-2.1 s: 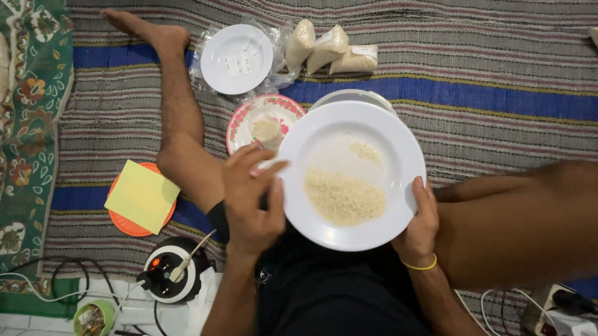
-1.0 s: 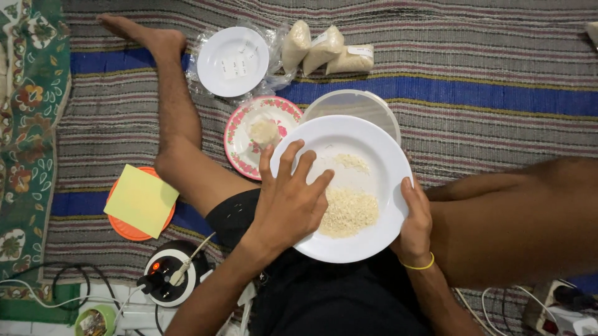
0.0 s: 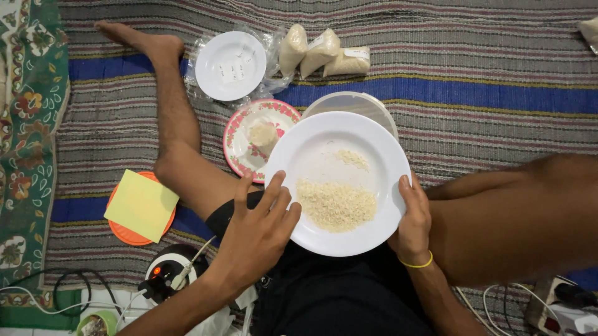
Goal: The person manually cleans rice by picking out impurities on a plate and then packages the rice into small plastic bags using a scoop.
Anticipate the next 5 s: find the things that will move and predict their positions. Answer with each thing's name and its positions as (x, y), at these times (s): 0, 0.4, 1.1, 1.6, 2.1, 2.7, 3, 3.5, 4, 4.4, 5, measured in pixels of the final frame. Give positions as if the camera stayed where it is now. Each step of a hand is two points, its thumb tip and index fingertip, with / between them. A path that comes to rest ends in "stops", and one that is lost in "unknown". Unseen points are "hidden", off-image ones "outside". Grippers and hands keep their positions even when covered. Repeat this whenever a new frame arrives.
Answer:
large white plate: (338, 184) (337, 185) (342, 179) (375, 143) (363, 150) (335, 197) (333, 199) stops
left hand: (288, 217)/(287, 207) (291, 233)/(293, 221) (302, 246)/(305, 234) (276, 180)/(271, 182) (290, 175)/(290, 179) (324, 192)/(332, 161) (313, 209)/(328, 180) (299, 194)/(325, 163) (308, 193)/(331, 156) (317, 199)/(341, 163) (324, 194)/(355, 158)
right hand: (405, 184)/(397, 164) (404, 186)/(397, 164) (408, 184)/(403, 162) (415, 178)/(424, 150) (412, 183)/(416, 155) (402, 180)/(396, 157) (399, 189)/(397, 158) (402, 185)/(395, 160) stops

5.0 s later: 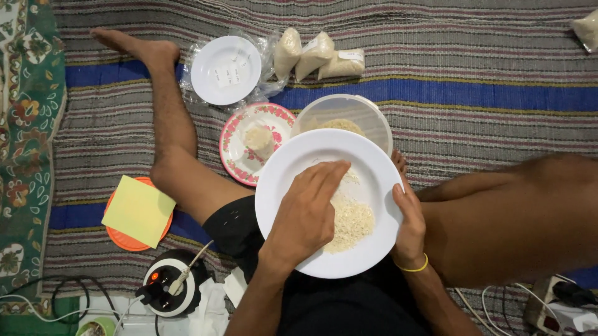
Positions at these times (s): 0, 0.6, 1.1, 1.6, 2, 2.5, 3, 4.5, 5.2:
left hand: (321, 199)/(352, 162) (327, 205)/(358, 174) (325, 195)/(349, 166) (340, 215)/(362, 198) (343, 208)/(361, 191) (330, 204)/(356, 170) (326, 200)/(353, 167) (342, 207)/(374, 184) (307, 197)/(338, 165)

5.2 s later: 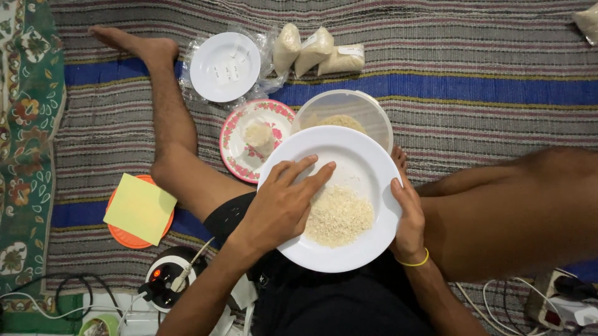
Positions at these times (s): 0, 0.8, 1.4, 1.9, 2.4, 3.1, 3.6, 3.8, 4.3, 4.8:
large white plate: (331, 199) (332, 197) (332, 199) (332, 195) (340, 177) (346, 172) (348, 170) (348, 170) (351, 169) (365, 135)
left hand: (305, 195)/(336, 161) (305, 185)/(322, 147) (313, 189)/(345, 156) (286, 192)/(312, 159) (281, 228)/(300, 181) (293, 238)/(314, 207) (306, 241)/(313, 219) (307, 242)/(315, 224) (312, 237)/(319, 222) (285, 192)/(283, 182)
right hand: (392, 182)/(390, 156) (398, 184)/(391, 157) (397, 182)/(389, 158) (403, 177)/(395, 154) (405, 176)/(397, 153) (411, 173)/(403, 150) (416, 170)/(403, 152) (416, 169)/(401, 152) (420, 171)/(402, 158) (407, 177)/(406, 148)

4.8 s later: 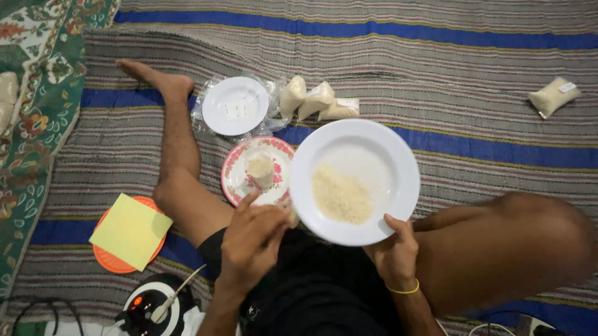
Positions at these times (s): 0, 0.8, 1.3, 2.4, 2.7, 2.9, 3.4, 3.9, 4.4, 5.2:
large white plate: (354, 182) (364, 174) (363, 174) (359, 176) (360, 175) (360, 175) (360, 176) (363, 174) (385, 167) (418, 142)
clear plastic scoop cup: hidden hidden hidden hidden hidden hidden hidden hidden (306, 186) (322, 181)
small open plastic bag of grains: (292, 218) (284, 214) (284, 212) (287, 208) (285, 208) (287, 207) (286, 203) (286, 208) stops
left hand: (285, 224)/(287, 214) (281, 211)/(279, 199) (277, 210)/(272, 196) (278, 202)/(276, 203) (289, 210)/(281, 203) (300, 225)/(286, 207) (286, 209)/(283, 204) (294, 217)/(283, 199) (264, 174)/(251, 158) (322, 185)/(322, 166)
right hand: (390, 222)/(389, 198) (388, 224)/(387, 196) (388, 222)/(385, 197) (388, 221)/(384, 198) (388, 221)/(384, 197) (388, 222)/(383, 198) (387, 222)/(385, 198) (387, 221)/(382, 196) (392, 221)/(392, 189) (413, 196)/(416, 178)

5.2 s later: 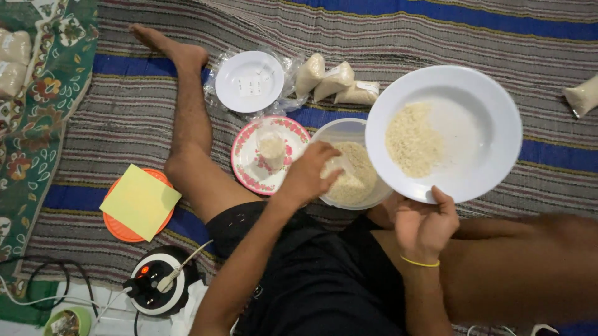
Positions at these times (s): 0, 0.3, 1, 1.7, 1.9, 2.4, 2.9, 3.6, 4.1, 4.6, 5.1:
large white plate: (444, 134) (416, 139) (429, 135) (418, 123) (415, 123) (402, 121) (388, 118) (386, 113) (389, 114) stops
clear plastic scoop cup: (336, 171) (337, 169) (339, 165) (361, 181) (364, 184) (364, 190) (359, 192) (351, 185) hidden hidden hidden
left hand: (338, 174)/(339, 155) (335, 180)/(340, 166) (349, 172)/(338, 145) (344, 168)/(349, 170) (355, 172)/(354, 170) (360, 164)/(357, 182) (358, 164)/(356, 173) (372, 138)/(366, 103) (387, 191)/(376, 150) (384, 184)/(382, 154) (385, 195)/(379, 155)
right hand: (435, 190)/(437, 172) (411, 188)/(415, 171) (406, 184)/(414, 180) (404, 170)/(405, 158) (403, 170)/(400, 160) (399, 169)/(404, 159) (407, 161)/(403, 171) (395, 159)/(380, 176) (407, 149)/(395, 170) (403, 155)/(401, 172) (413, 149)/(400, 168)

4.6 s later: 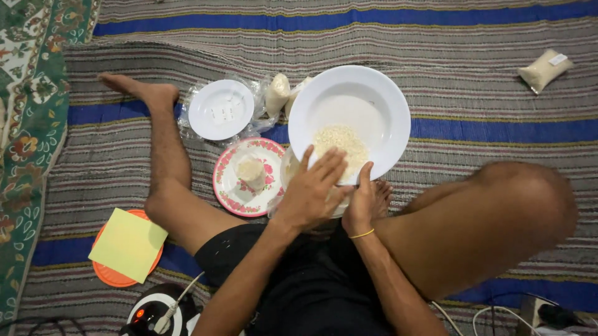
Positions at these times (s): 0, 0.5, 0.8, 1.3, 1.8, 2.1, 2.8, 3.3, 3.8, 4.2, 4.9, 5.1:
large white plate: (349, 125) (350, 127) (348, 127) (343, 128) (347, 128) (344, 127) (346, 130) (343, 130) (346, 126) (341, 129) (333, 131) (336, 131)
left hand: (354, 190)/(348, 162) (357, 200)/(346, 163) (358, 203)/(353, 170) (338, 167)/(332, 142) (358, 208)/(346, 172) (365, 204)/(357, 170) (351, 201)/(345, 170) (359, 212)/(353, 176) (354, 192)/(347, 164) (358, 190)/(359, 163) (354, 183)/(356, 167) (333, 168)/(341, 152)
right hand: (371, 159)/(377, 175) (374, 153)/(373, 172) (375, 156)/(370, 173) (366, 165)/(380, 178) (372, 159)/(380, 175) (370, 163)/(377, 176) (368, 163)/(381, 177) (369, 160)/(380, 175) (364, 161)/(370, 176) (360, 177)/(365, 178) (352, 167)/(376, 178) (354, 169)/(379, 178)

